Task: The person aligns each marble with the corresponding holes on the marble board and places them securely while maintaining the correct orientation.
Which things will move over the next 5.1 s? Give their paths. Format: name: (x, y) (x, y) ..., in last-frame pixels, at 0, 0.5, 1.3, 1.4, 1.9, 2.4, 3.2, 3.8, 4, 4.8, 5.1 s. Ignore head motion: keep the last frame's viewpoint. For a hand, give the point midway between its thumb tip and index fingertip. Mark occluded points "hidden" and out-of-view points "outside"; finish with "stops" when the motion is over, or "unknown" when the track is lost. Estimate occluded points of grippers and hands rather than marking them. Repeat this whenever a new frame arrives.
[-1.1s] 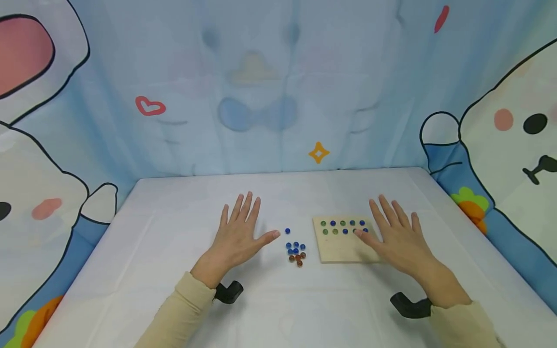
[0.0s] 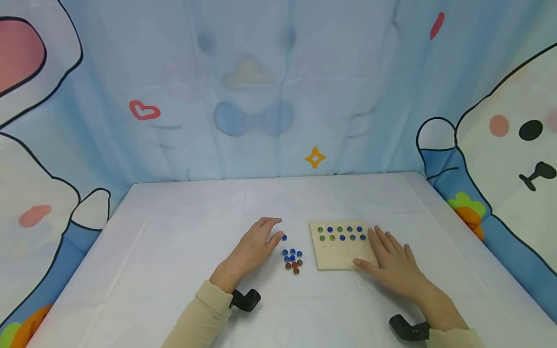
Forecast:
blue glass marble: (285, 237) (285, 237) (286, 235) (287, 234) (291, 233) (312, 229) (340, 235) (355, 240) (360, 241) (368, 245) (369, 245)
left hand: (297, 224) (301, 227) (305, 233) (304, 234) (308, 232) (328, 228) (355, 233) (370, 239) (375, 240) (383, 243) (383, 243)

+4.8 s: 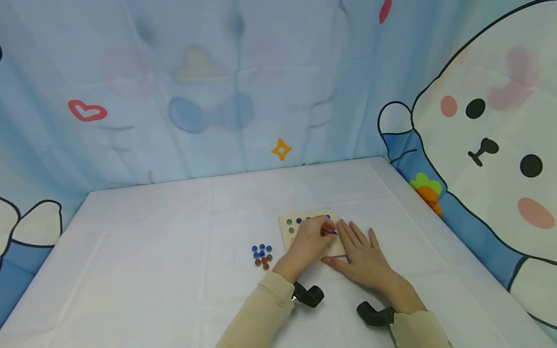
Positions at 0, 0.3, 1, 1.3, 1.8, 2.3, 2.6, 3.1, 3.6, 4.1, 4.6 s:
left hand: (349, 230) (349, 230) (349, 230) (349, 230) (346, 230) (334, 226) (327, 226) (314, 226) (305, 223) (296, 221) (290, 219)

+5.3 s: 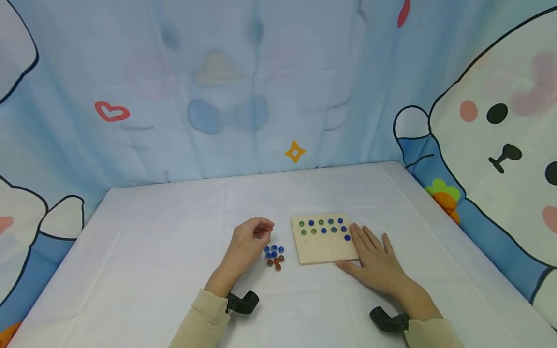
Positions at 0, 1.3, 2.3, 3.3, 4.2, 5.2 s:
blue glass marble: (267, 248) (267, 248) (268, 242) (267, 235) (292, 236) hidden
left hand: (288, 228) (284, 244) (284, 238) (285, 233) (309, 235) unknown

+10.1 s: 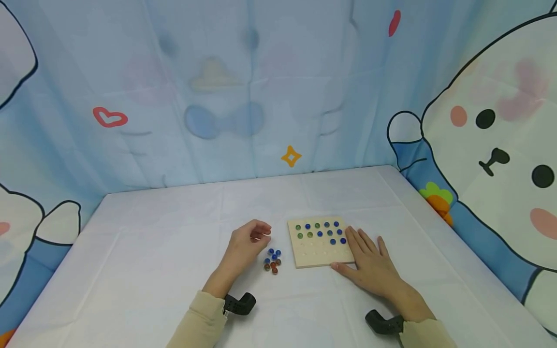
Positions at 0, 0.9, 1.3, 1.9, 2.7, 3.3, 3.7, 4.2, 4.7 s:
blue glass marble: (271, 251) (272, 251) (272, 247) (271, 244) (272, 239) (283, 236) (291, 235) (305, 235) hidden
left hand: (286, 231) (288, 243) (288, 245) (288, 241) (289, 235) (300, 232) (308, 232) (320, 232) unknown

